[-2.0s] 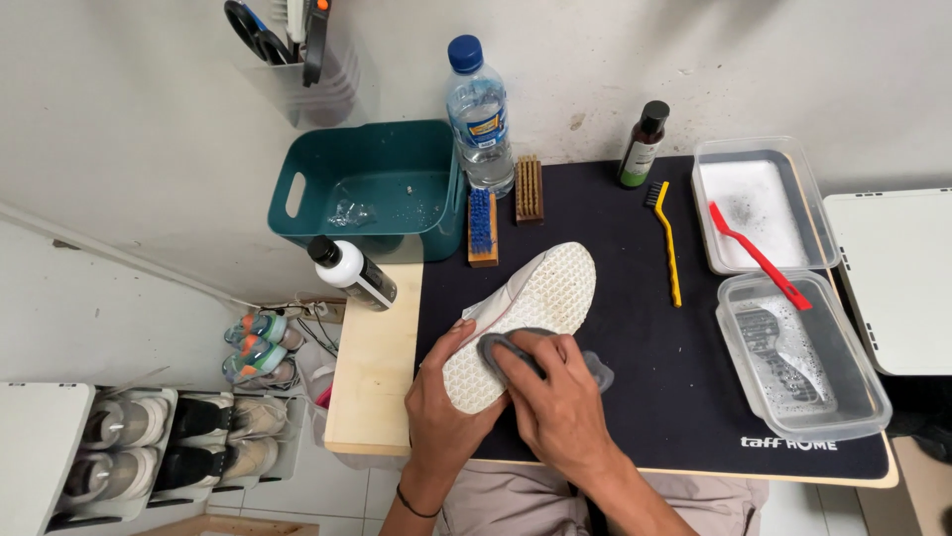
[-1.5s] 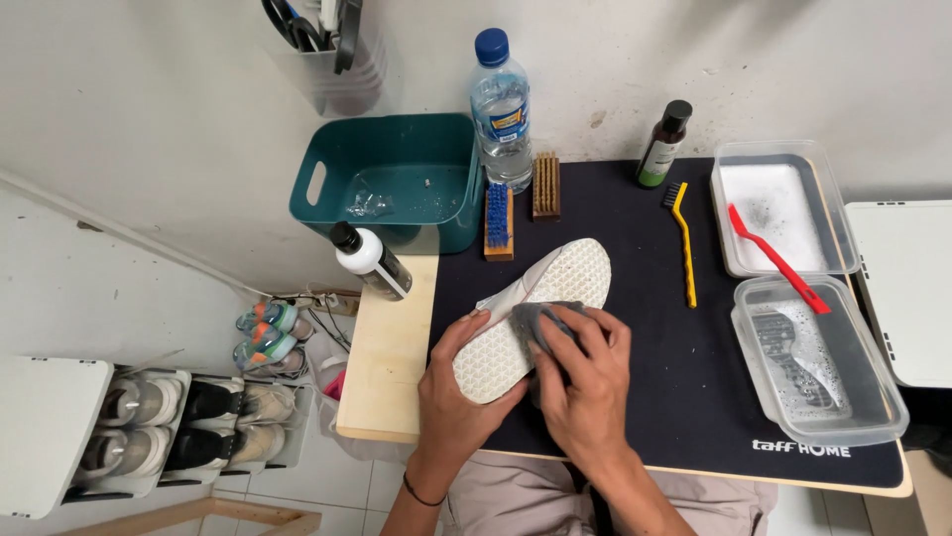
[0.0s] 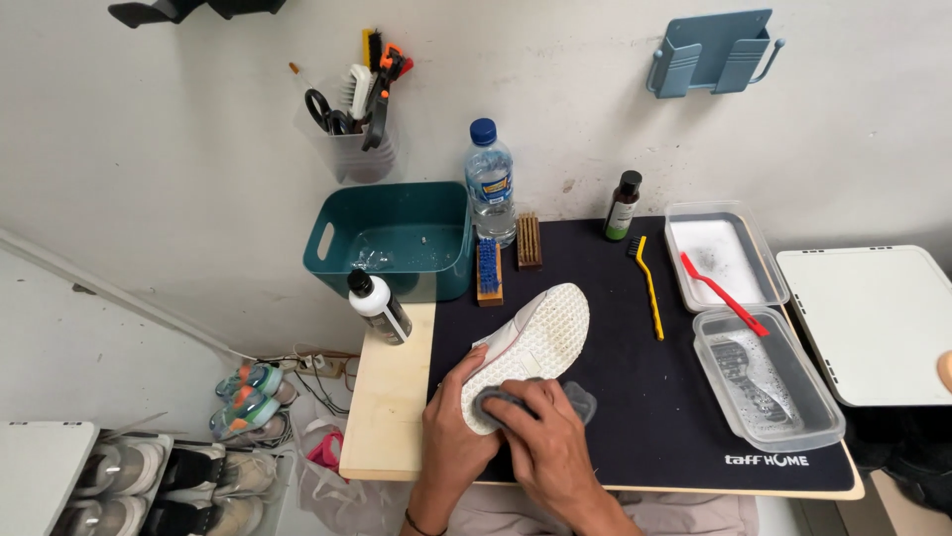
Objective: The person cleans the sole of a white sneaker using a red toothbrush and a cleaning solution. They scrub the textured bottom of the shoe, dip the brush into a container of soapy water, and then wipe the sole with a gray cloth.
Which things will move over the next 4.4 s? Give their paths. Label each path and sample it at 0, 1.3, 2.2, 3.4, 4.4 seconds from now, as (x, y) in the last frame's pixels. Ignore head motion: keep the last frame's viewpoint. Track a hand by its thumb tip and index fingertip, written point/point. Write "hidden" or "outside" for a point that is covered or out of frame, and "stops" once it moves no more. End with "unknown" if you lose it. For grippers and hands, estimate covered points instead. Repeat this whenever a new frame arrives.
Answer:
gray cloth: (533, 402) (552, 377) (537, 341) (573, 376) (581, 402)
left hand: (499, 403)/(483, 353) (489, 377)/(485, 350) (517, 402)/(478, 354) stops
right hand: (505, 415)/(487, 402) (524, 387)/(526, 378) (540, 359)/(532, 334) (557, 385)/(547, 354) (554, 416)/(541, 386)

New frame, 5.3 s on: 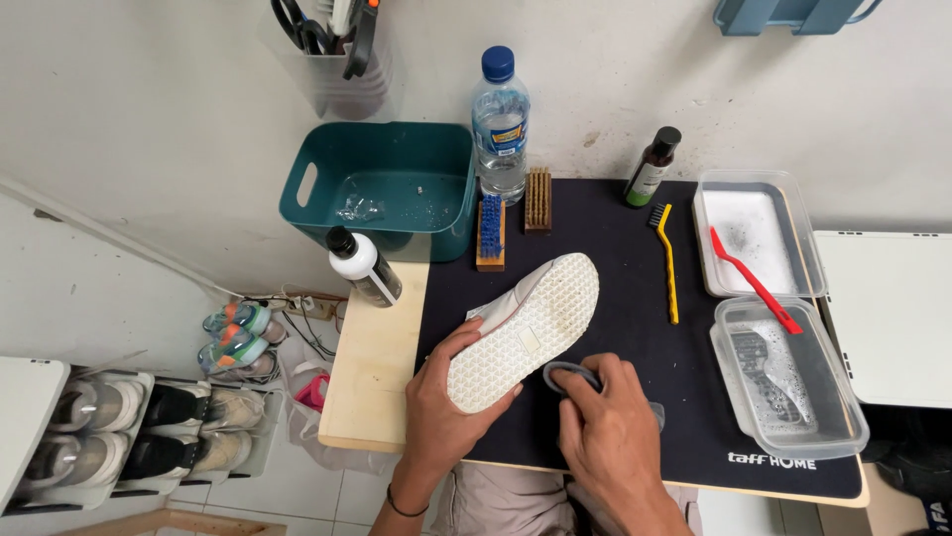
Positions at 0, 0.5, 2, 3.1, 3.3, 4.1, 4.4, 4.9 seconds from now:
white sneaker: (524, 331) (521, 329) (512, 309) (554, 319) (560, 326) (558, 327) (523, 323) (498, 327)
gray cloth: (586, 384) (539, 358) (606, 404) (593, 362) (585, 376) (614, 416) (652, 333) (610, 272)
left hand: (517, 386)/(478, 335) (500, 382)/(476, 333) (514, 371)/(447, 303) (560, 379)/(498, 313) (567, 392)/(503, 312) (551, 385)/(489, 309) (523, 392)/(447, 320) (500, 395)/(422, 336)
right hand: (571, 391)/(558, 358) (503, 371)/(495, 340) (631, 389)/(604, 363) (603, 368)/(583, 335) (600, 386)/(570, 364) (631, 402)/(595, 390) (681, 318)/(681, 283) (620, 275)/(641, 258)

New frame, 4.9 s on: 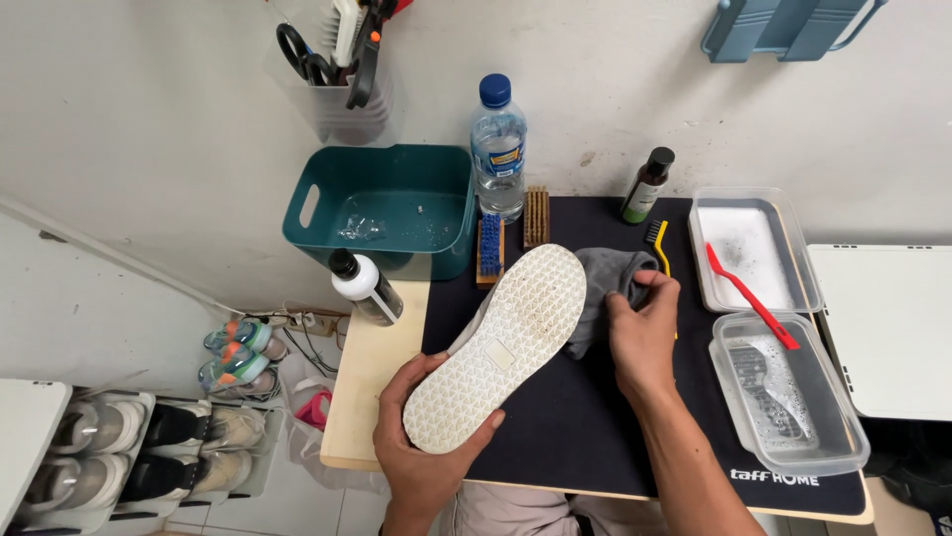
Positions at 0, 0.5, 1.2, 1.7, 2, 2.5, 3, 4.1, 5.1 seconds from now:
white sneaker: (497, 348) (509, 357) (583, 301) (577, 280) (551, 262) (534, 267) (541, 272) (621, 270) (613, 277)
gray cloth: (607, 290) (633, 279) (633, 279) (633, 279) (633, 279) (591, 290) (598, 239) (575, 243) (575, 243)
red toothbrush: (750, 296) (750, 296) (750, 296) (750, 296) (750, 296) (750, 296) (750, 296) (743, 273) (763, 267)
left hand: (500, 416)/(422, 358) (491, 419)/(430, 333) (515, 314)/(500, 261) (543, 253)/(607, 271) (518, 221)/(583, 243) (501, 221)/(562, 239) (511, 229)/(565, 244) (593, 225)/(648, 249) (583, 230)/(642, 254)
right hand: (617, 293)/(638, 277) (607, 380)/(587, 276) (582, 389)/(638, 321) (550, 359)/(619, 320) (638, 312)/(638, 292) (570, 298)/(622, 254) (582, 246)/(624, 212) (753, 283)/(749, 276) (788, 280)/(774, 268)

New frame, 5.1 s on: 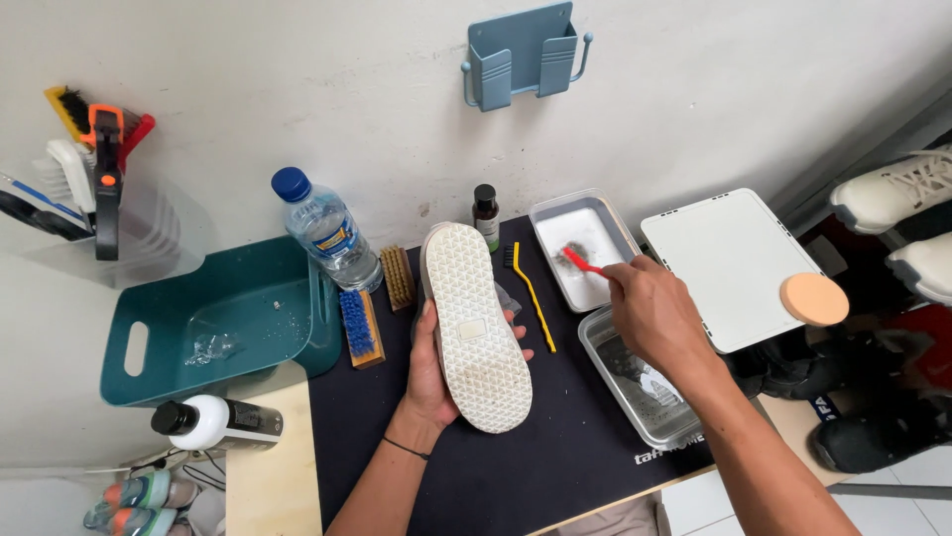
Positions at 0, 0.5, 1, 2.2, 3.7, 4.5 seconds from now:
red toothbrush: (601, 272) (598, 277) (610, 283) (602, 257) (605, 260) (594, 254)
left hand: (430, 295)/(496, 295) (450, 306)/(509, 305) stops
right hand: (620, 280)/(608, 271) (618, 286)/(607, 274) (617, 301)/(607, 289) (564, 295)/(602, 249) (607, 266)/(608, 254) (615, 257)/(602, 258)

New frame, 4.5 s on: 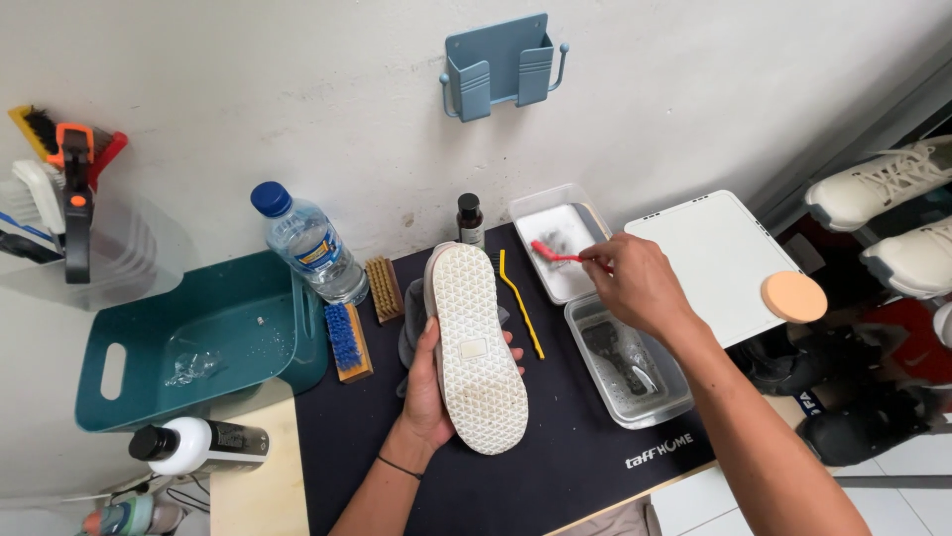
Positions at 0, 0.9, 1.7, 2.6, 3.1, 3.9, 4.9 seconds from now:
red toothbrush: (577, 259) (597, 282) (647, 325) (651, 368) (646, 348) (629, 345) (634, 341)
right hand: (597, 261)/(585, 262) (616, 316)/(603, 291) (666, 353)/(651, 332) (669, 386)/(659, 374) (663, 371)/(650, 351) (654, 369)/(639, 348) (650, 362)/(641, 345)

